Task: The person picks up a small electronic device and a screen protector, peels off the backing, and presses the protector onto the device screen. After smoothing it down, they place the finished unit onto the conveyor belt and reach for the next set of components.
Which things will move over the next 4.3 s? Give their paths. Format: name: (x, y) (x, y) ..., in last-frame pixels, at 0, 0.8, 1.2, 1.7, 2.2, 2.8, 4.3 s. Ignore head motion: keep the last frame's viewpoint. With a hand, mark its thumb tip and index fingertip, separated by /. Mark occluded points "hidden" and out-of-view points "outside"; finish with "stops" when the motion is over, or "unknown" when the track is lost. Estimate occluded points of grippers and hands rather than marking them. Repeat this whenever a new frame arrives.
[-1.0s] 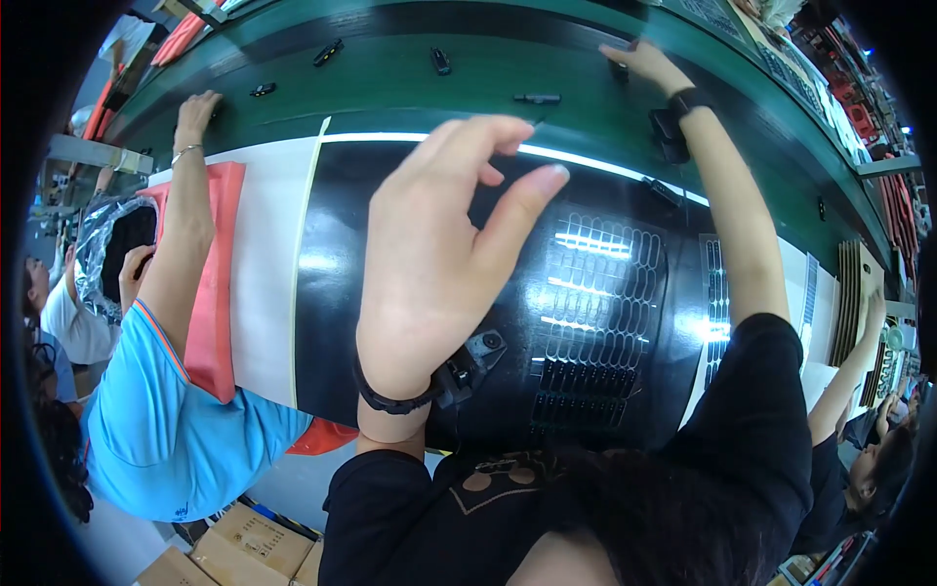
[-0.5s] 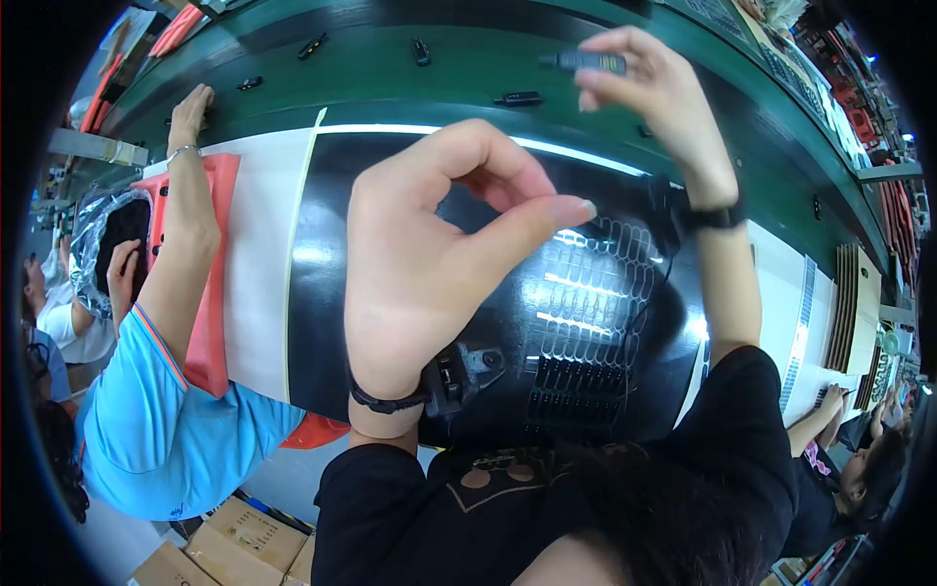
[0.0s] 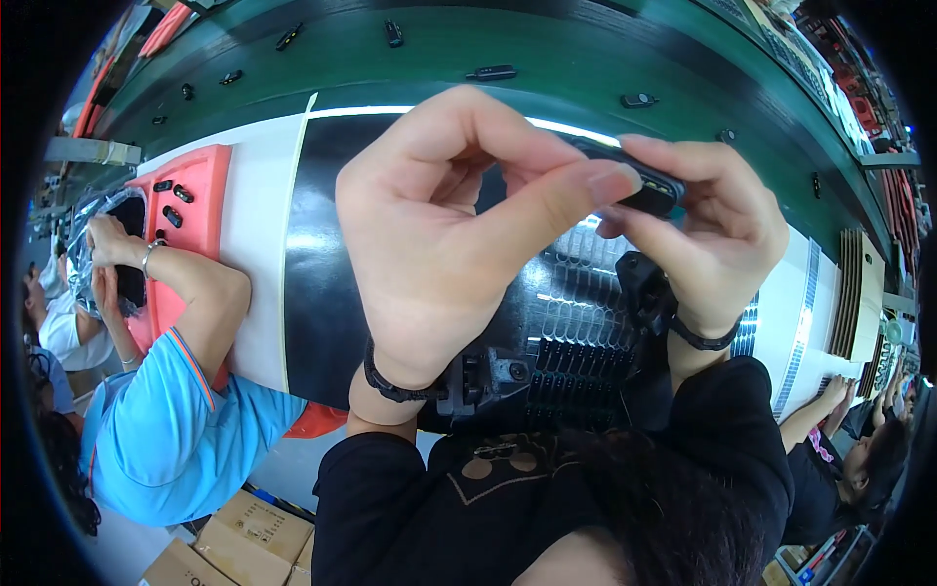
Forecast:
small black electronic device: (632, 182) (617, 192) (608, 190) (567, 169) (484, 51) stops
small black electronic device: (638, 100) (638, 100) (638, 100) (638, 100) (549, 78) (592, 290) (729, 179)
left hand: (599, 188)/(568, 164) (570, 186)/(548, 176) (565, 170)/(540, 161) (534, 139)/(521, 158) (548, 182)/(547, 179) (581, 349)/(588, 342) (650, 180)/(634, 50)
right hand: (611, 211)/(631, 146) (603, 218)/(625, 160) (597, 215)/(614, 151) (605, 156)/(578, 136) (547, 82)/(558, 64) (577, 279)/(577, 264) (665, 200)/(670, 140)

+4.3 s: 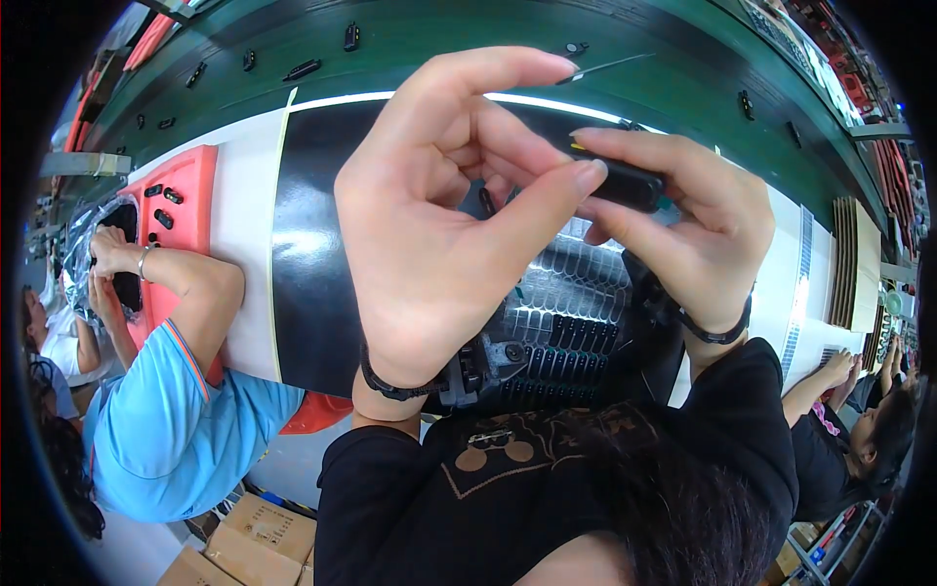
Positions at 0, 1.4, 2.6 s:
small black electronic device: (618, 180) hidden (524, 7)
small black electronic device: (575, 48) (521, 31) (586, 121)
thin screen protector film: (603, 66) (512, 24) outside
left hand: (569, 182)/(543, 61) (495, 128)/(476, 26) (555, 128)/outside
right hand: (597, 198)/(597, 140) (511, 41)/(517, 21) (583, 156)/(594, 95)

